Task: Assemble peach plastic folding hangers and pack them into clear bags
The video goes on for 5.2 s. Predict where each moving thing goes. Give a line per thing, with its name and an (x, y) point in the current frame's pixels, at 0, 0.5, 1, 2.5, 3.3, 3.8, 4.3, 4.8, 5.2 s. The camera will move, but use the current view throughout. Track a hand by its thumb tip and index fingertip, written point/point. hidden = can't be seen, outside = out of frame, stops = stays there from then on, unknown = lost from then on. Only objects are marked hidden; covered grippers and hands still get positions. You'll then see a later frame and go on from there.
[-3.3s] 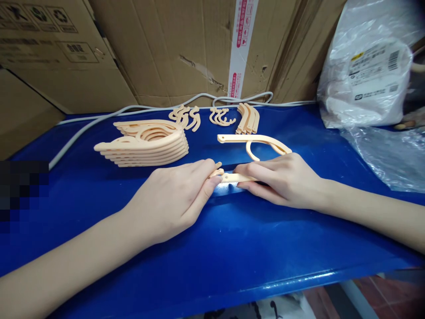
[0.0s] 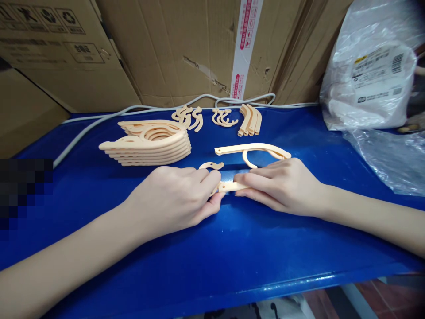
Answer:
peach plastic folding hanger: (256, 156) (256, 155) (255, 155) (251, 165) (255, 170) (257, 171) (257, 173) (256, 171) (255, 170)
small curved peach hanger clip: (216, 189) (216, 191) (216, 191) (214, 191) (199, 173) (223, 175) (228, 182) (225, 178) (233, 174)
left hand: (217, 186)/(203, 196) (218, 188)/(203, 198) (218, 188)/(203, 198) (217, 187)/(203, 198) (220, 198)/(217, 206) (222, 196)/(224, 206) (212, 202)/(232, 211) (228, 207)/(231, 198) (224, 205)/(233, 201)
right hand: (241, 193)/(236, 184) (242, 193)/(234, 183) (241, 190)/(234, 183) (252, 149)/(245, 154) (251, 153)/(242, 156) (251, 152)/(242, 154) stops

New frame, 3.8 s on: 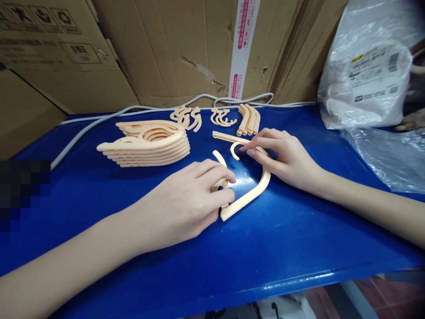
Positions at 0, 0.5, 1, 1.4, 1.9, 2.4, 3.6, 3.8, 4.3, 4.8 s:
peach plastic folding hanger: (256, 170) (256, 172) (255, 171) (254, 169) (252, 168) (251, 169) (242, 179) (242, 181) (241, 194) (253, 203)
small curved peach hanger clip: (222, 175) (227, 182) (224, 178) (233, 174) (237, 177) (243, 181) (231, 189) (231, 189) (234, 201) (230, 196)
left hand: (222, 196)/(223, 206) (212, 202)/(232, 211) (227, 207)/(230, 197) (223, 205)/(232, 201) (224, 206)/(235, 202) (222, 209)/(239, 206) (225, 196)/(233, 188) (224, 195)/(233, 188) (229, 207)/(234, 202) (237, 221)/(244, 216)
right hand: (250, 152)/(241, 154) (250, 151)/(240, 152) (250, 151)/(241, 151) (250, 151)/(240, 151) (247, 152)/(241, 149) (246, 154)/(240, 150) (251, 166)/(236, 173) (249, 169)/(235, 176) (246, 179)/(237, 186) (233, 170)/(216, 160)

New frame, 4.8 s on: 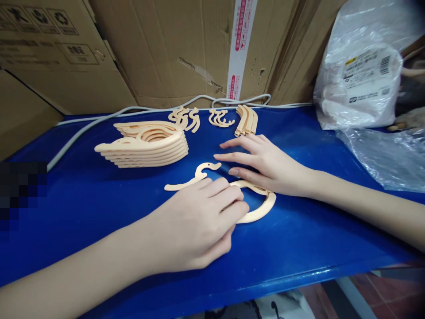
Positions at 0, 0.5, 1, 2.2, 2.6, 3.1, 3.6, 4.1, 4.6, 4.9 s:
peach plastic folding hanger: (251, 202) (250, 203) (235, 206) (205, 180) (215, 181) (204, 177) (205, 174) stops
small curved peach hanger clip: (228, 196) (223, 191) (218, 186) (213, 164) hidden hidden hidden hidden hidden hidden
small curved peach hanger clip: (197, 175) (217, 165) (295, 122) (251, 163) (246, 159) (243, 161) (245, 167) (252, 166) stops
left hand: (235, 220)/(242, 216) (223, 211)/(238, 214) (233, 199)/(208, 203) (198, 171)/(204, 167) (231, 198)/(226, 184) (224, 190)/(221, 193) (223, 183)/(221, 187) (221, 181)/(219, 184) (222, 180)/(219, 183) (223, 183)/(224, 182)
right hand: (231, 170)/(214, 160) (238, 164)/(241, 165) (298, 86)/(289, 99) (245, 167)/(236, 163) (243, 168)/(238, 164) (243, 166)/(237, 167) (245, 170)/(247, 180) (239, 176)/(252, 182) (239, 175)/(246, 181) (240, 176)/(244, 184)

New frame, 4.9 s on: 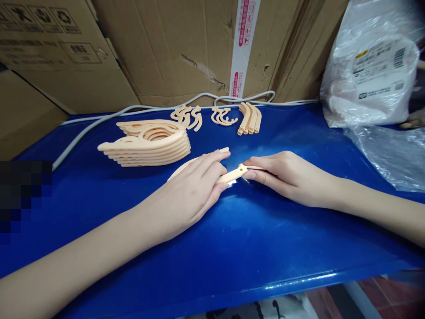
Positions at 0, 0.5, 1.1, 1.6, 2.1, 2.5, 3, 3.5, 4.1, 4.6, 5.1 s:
peach plastic folding hanger: (207, 173) (208, 173) (210, 175) (208, 174) (208, 175) (209, 175) (209, 176) (209, 177) (209, 179) (222, 188) (218, 190)
small curved peach hanger clip: (256, 167) (255, 171) (256, 175) (258, 166) (257, 171) (256, 176) (261, 179) (261, 179) (262, 182) (275, 190) (265, 188)
left hand: (226, 182)/(227, 182) (226, 183)/(228, 180) (227, 186)/(229, 181) (226, 184)/(230, 178) (227, 186)/(230, 180) (226, 186)/(229, 181) (228, 189)/(229, 186) (228, 190)/(228, 188) (229, 191)/(224, 195) (225, 183)/(228, 182) (219, 181)/(223, 162)
right hand: (243, 176)/(248, 184) (248, 176)/(245, 172) (250, 177)/(246, 171) (244, 176)/(251, 180) (244, 178)/(253, 187) (248, 179)/(249, 174) (247, 181)/(241, 174) (248, 181)/(242, 174) (246, 185)/(242, 179) (256, 203)/(260, 195) (269, 210)/(262, 209)

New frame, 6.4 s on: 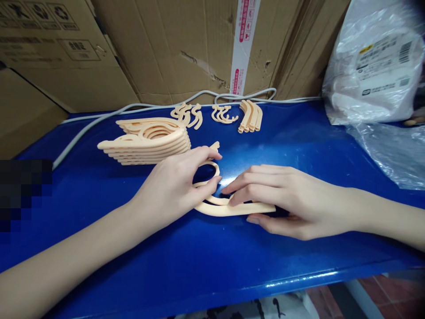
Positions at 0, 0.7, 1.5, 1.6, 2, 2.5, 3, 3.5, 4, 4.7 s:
peach plastic folding hanger: (216, 191) (221, 190) (222, 185) (223, 185) (227, 184) (234, 189) (237, 187) (231, 173) (230, 166) (227, 160)
small curved peach hanger clip: hidden (223, 156) (226, 159) (226, 159) (223, 166) (219, 173) (217, 190) (214, 182) (214, 177) (205, 172)
small curved peach hanger clip: (224, 201) (234, 199) (236, 181) (236, 181) (238, 171) (239, 171) (226, 169) (215, 161) (212, 157) hidden
left hand: (219, 175)/(221, 162) (220, 181)/(229, 170) (210, 172)/(226, 170) (210, 172)/(226, 169) (209, 172)/(226, 165) (211, 180)/(229, 169) (227, 209)/(231, 156) (230, 194)/(230, 151) (230, 191)/(226, 140) (217, 179)/(224, 130)
right hand: (254, 218)/(231, 213) (249, 211)/(239, 210) (256, 181)/(243, 191) (254, 179)/(243, 189) (251, 172)/(244, 173) (253, 174)/(239, 173) (244, 210)/(230, 173) (246, 165)/(257, 174) (249, 160)/(258, 174) (271, 126)/(264, 169)

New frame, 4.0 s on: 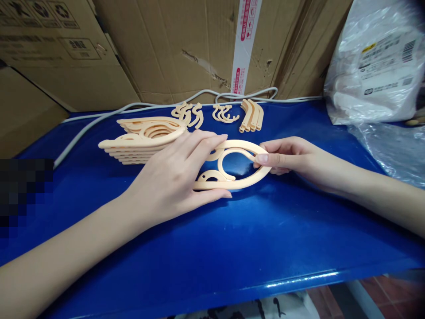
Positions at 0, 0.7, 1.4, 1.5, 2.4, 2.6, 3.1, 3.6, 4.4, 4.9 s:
peach plastic folding hanger: (231, 166) (228, 159) (139, 127) (139, 127) (143, 127) stops
small curved peach hanger clip: (215, 176) (206, 172) hidden hidden hidden hidden hidden hidden hidden hidden
left hand: (231, 190)/(228, 140) (219, 178)/(226, 129) (132, 133)/(140, 100) (130, 134)/(140, 100) (134, 130)/(141, 94) (104, 91)/(115, 82) (115, 112)/(120, 106) (118, 111)/(122, 108) (121, 113)/(126, 112) (106, 112)/(113, 104)
right hand: (251, 160)/(259, 174) (273, 125)/(265, 168) (247, 180)/(233, 156) stops

